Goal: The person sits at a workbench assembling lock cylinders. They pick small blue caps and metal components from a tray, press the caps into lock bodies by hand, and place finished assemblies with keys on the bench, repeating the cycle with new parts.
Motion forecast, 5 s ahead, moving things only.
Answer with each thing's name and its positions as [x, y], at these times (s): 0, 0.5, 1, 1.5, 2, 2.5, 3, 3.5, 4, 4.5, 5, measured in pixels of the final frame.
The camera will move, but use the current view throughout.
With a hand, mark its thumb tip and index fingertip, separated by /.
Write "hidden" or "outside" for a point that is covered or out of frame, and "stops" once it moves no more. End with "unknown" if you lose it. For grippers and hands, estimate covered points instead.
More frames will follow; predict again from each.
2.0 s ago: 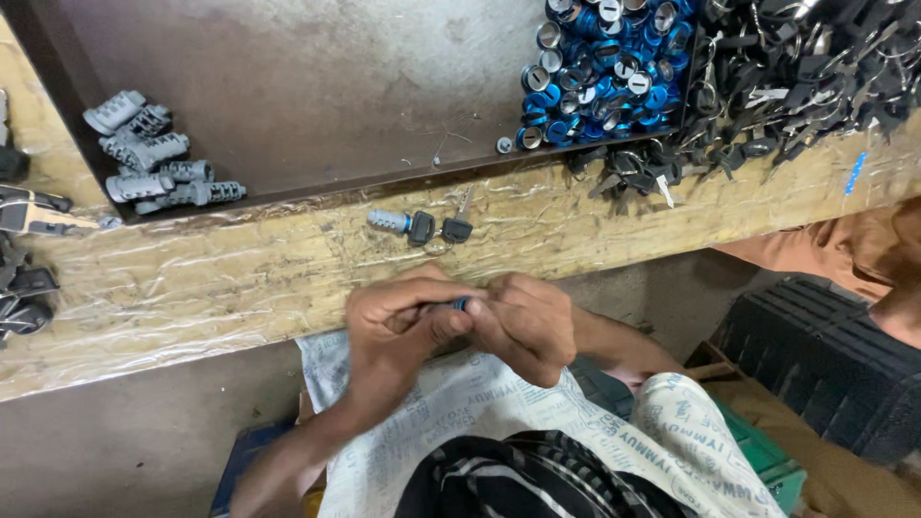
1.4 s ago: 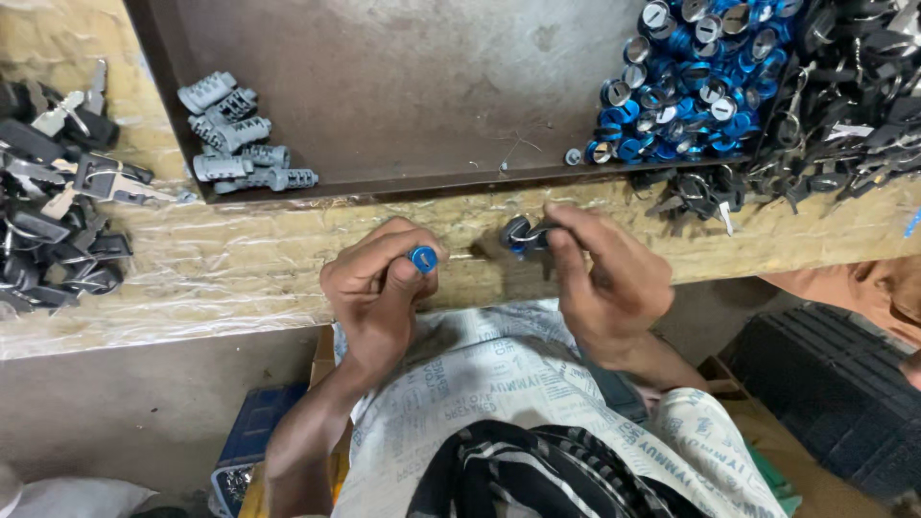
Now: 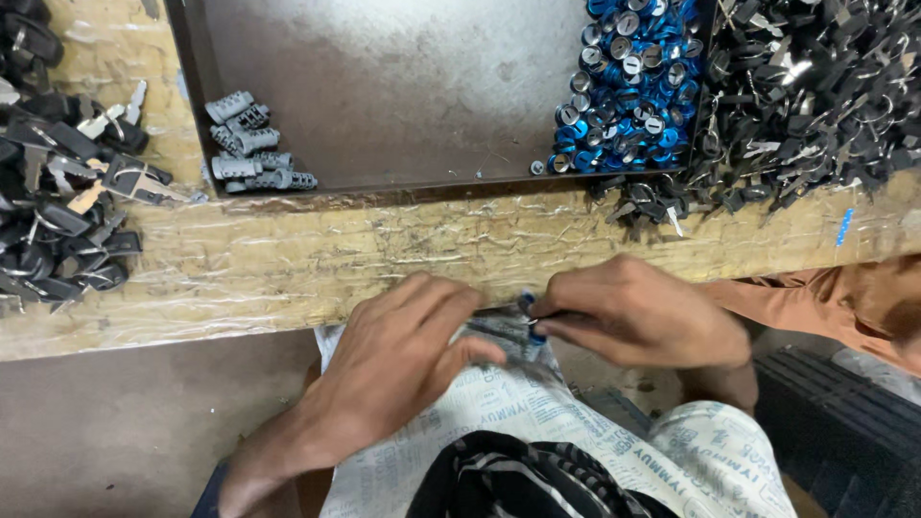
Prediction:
left hand: [499, 370]/[491, 319] outside outside/[621, 452] [448, 324]/[451, 278] [404, 322]/[424, 282] [420, 389]/[468, 342] [533, 404]/[619, 404] [634, 464]/[693, 454] [596, 447]/[644, 457] [565, 477]/[629, 453] [532, 502]/[615, 476]
right hand: [548, 331]/[548, 320] [615, 194]/[589, 175] [578, 238]/[570, 219] [544, 249]/[543, 237] [534, 241]/[537, 228] [535, 237]/[536, 224] [538, 233]/[535, 219] [535, 228]/[535, 218] [532, 230]/[531, 217] [532, 227]/[531, 216] [534, 222]/[532, 209]

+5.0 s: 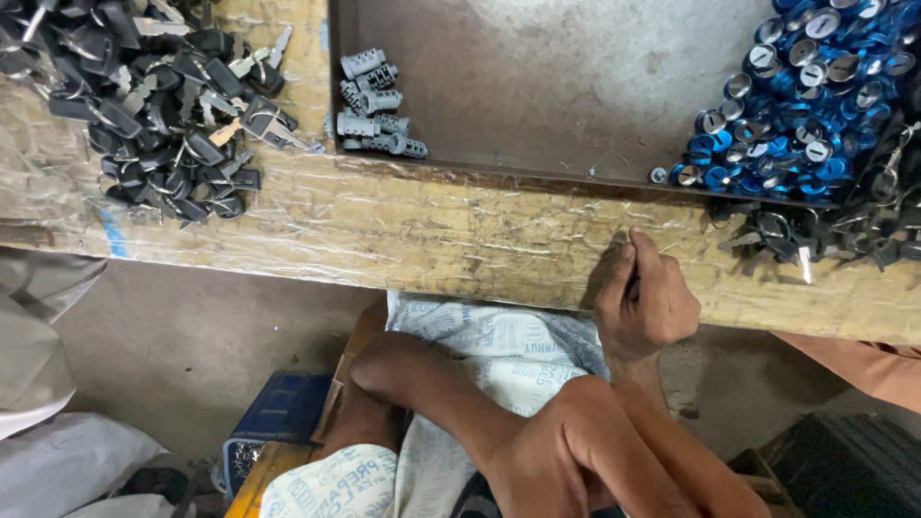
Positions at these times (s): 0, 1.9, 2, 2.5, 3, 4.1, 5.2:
left hand: outside [553, 280]/[556, 260] [565, 287]/[568, 264] [513, 225]/[515, 218] [493, 229]/[500, 228] [540, 257]/[538, 255] [522, 220]/[516, 220]
right hand: [635, 242]/[638, 228] [670, 124]/[664, 129] [603, 238]/[595, 232] [607, 7]/outside outside [560, 264]/[556, 258] outside

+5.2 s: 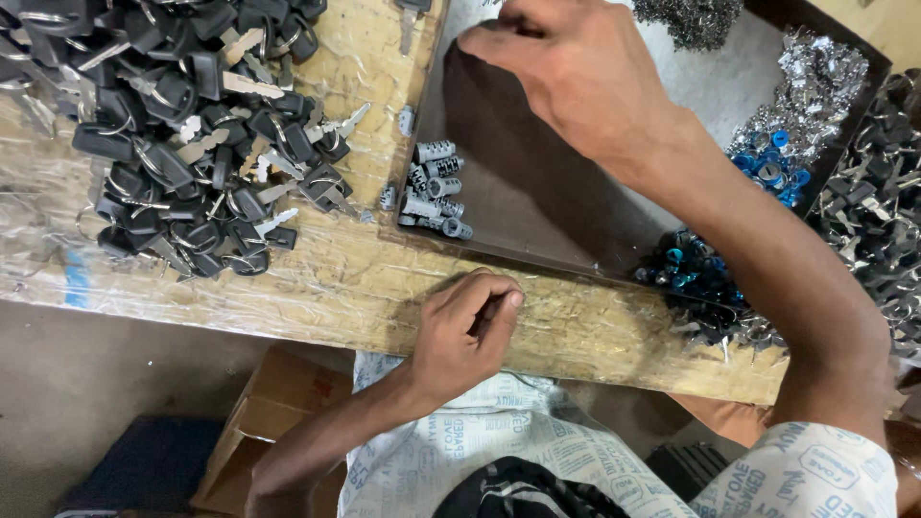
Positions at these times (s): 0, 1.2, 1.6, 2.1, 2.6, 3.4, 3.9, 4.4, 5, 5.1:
grey lock cylinder: hidden hidden hidden hidden [548, 176] [552, 331] [554, 335] [555, 333] [526, 328] [536, 327]
left hand: [517, 295]/[511, 295] [522, 323]/[532, 319] [520, 318]/[526, 316] [501, 302]/[506, 307] [504, 297]/[506, 308] [540, 322]/[539, 328] [544, 329]/[539, 334] [547, 331]/[551, 321] [526, 335]/[527, 321] [534, 331]/[538, 322]
right hand: [512, 63]/[483, 48] [544, 331]/[564, 334] [546, 329]/[555, 316] [524, 197]/[526, 176] [552, 196]/[551, 164] [547, 341]/[569, 321] [551, 346]/[573, 331] [550, 343]/[572, 331] [656, 263]/[679, 255] [669, 242]/[686, 240]

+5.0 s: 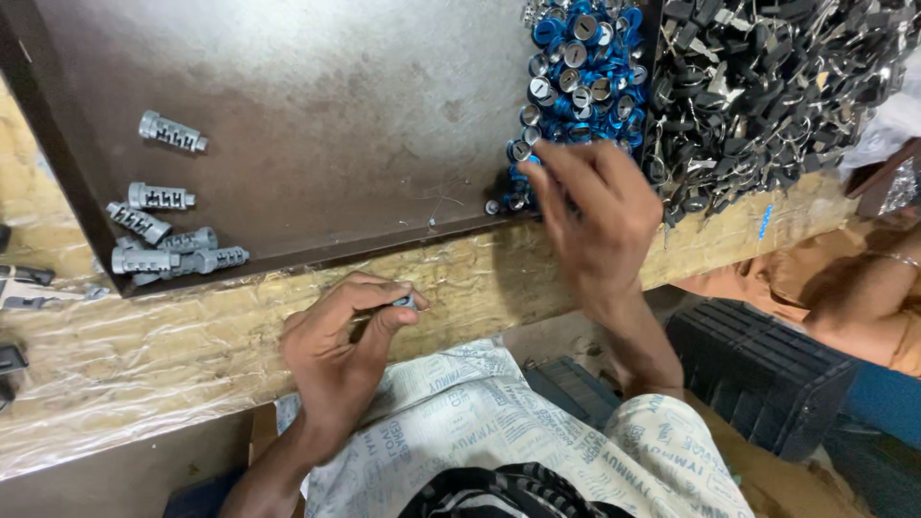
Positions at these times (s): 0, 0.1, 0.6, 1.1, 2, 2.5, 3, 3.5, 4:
grey lock cylinder: [406, 301] [414, 296] [414, 293] [412, 298] [452, 329] [403, 302] [405, 322] hidden hidden
small blue lock cap: hidden hidden [456, 141] [451, 238] [443, 326] [395, 302] [396, 321] hidden hidden
pair of black-headed keys on a ring: hidden hidden hidden hidden hidden [494, 264] [453, 330] [440, 347] [454, 282]
left hand: [411, 307]/[403, 294] [417, 300]/[414, 290] [428, 296]/[419, 286] [417, 300]/[408, 288] [458, 328]/[451, 312] [405, 297]/[391, 285] [400, 316]/[395, 304] [390, 327]/[395, 308] [428, 283]/[437, 264]
right hand: [518, 174]/[536, 155] [529, 143]/[542, 134] [480, 163]/[482, 145] [464, 249]/[459, 229] [458, 347]/[465, 323] [491, 289]/[503, 271] [451, 317]/[465, 307] [434, 333]/[438, 316] [444, 307]/[444, 246]

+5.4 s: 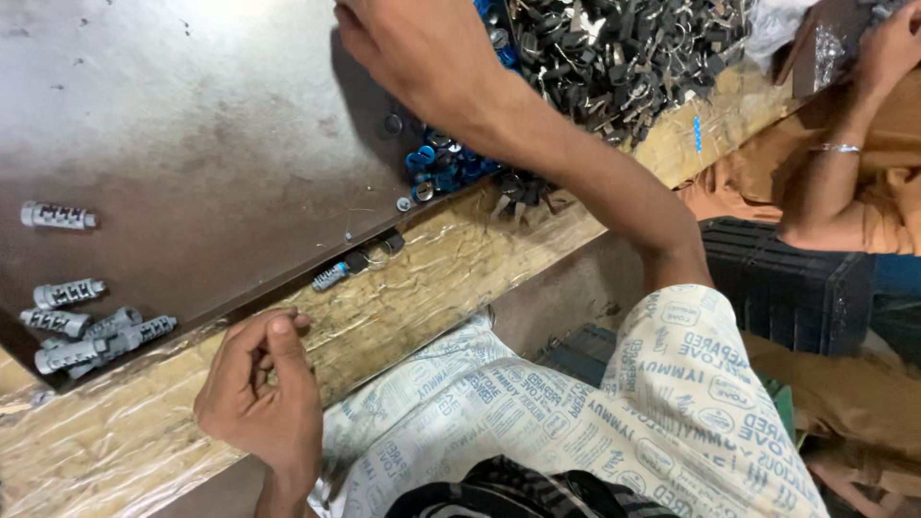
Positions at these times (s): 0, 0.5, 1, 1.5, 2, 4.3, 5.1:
left hand: [280, 316]/[287, 309] [285, 335]/[296, 328] [303, 314]/[301, 305] [315, 296]/[315, 300] [327, 304]/[334, 301] [299, 283]/[305, 289] [333, 318]/[346, 309]

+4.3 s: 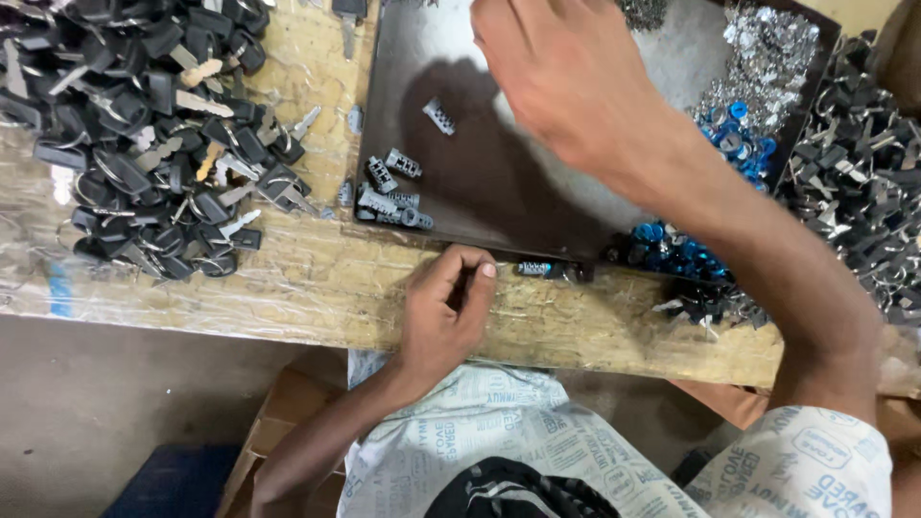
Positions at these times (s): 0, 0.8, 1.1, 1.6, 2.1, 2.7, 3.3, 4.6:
grey lock cylinder: [439, 118] [439, 118] [439, 118] [435, 114] [544, 304] [544, 320] [536, 323] [495, 315]
left hand: [488, 267]/[486, 274] [497, 310]/[508, 310] [499, 301]/[505, 295] [467, 292]/[470, 297] [500, 308]/[511, 321] [525, 310]/[525, 318] [523, 319]/[512, 325] [489, 310]/[491, 304]
right hand: [488, 41]/[487, 20] [502, 325]/[525, 311] [505, 316]/[514, 294] [421, 121]/[431, 75] [545, 304]/[556, 283] [538, 333]/[559, 316] [530, 332]/[550, 321] [632, 211]/[638, 196]

